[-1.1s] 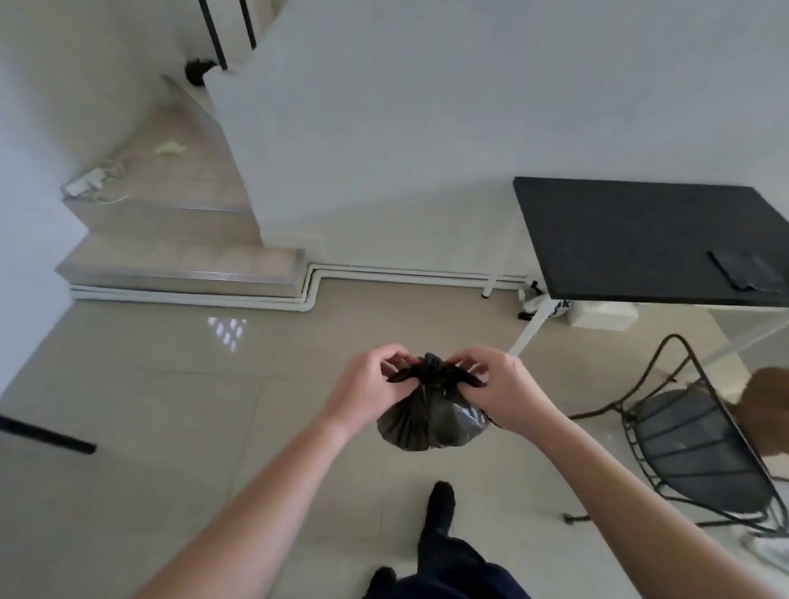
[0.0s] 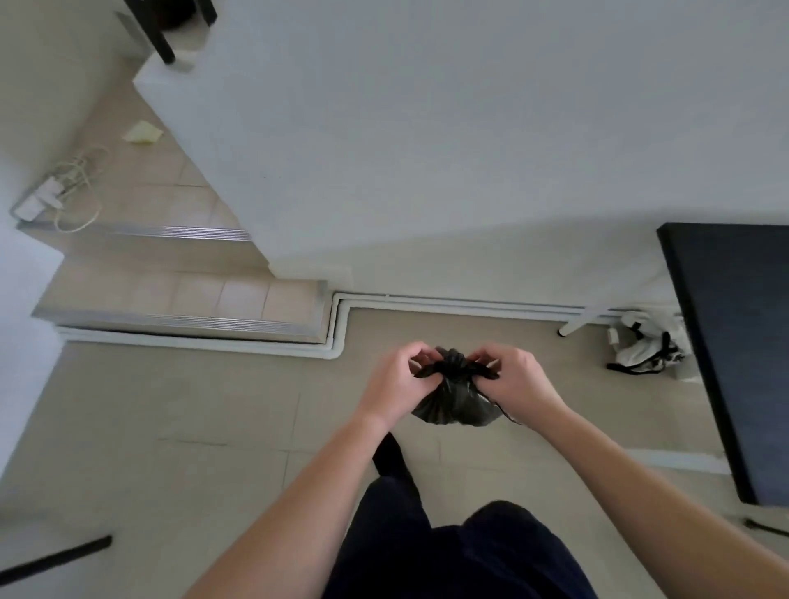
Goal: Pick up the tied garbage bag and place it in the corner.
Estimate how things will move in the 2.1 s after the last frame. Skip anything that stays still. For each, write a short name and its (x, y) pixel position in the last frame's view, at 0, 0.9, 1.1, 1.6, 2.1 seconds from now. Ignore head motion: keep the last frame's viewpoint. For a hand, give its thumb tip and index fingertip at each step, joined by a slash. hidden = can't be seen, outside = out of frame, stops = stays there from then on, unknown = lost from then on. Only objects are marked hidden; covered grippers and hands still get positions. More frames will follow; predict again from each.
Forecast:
tied black garbage bag: (456, 389) (421, 321) (420, 321) (428, 328) (431, 328)
left hand: (440, 375)/(439, 365) (410, 324)/(413, 319) (411, 321)/(414, 317) (420, 328)/(422, 323) (423, 328)/(425, 321)
right hand: (479, 383)/(466, 367) (435, 325)/(426, 318) (433, 322)/(424, 316) (440, 327)/(433, 321) (444, 328)/(438, 323)

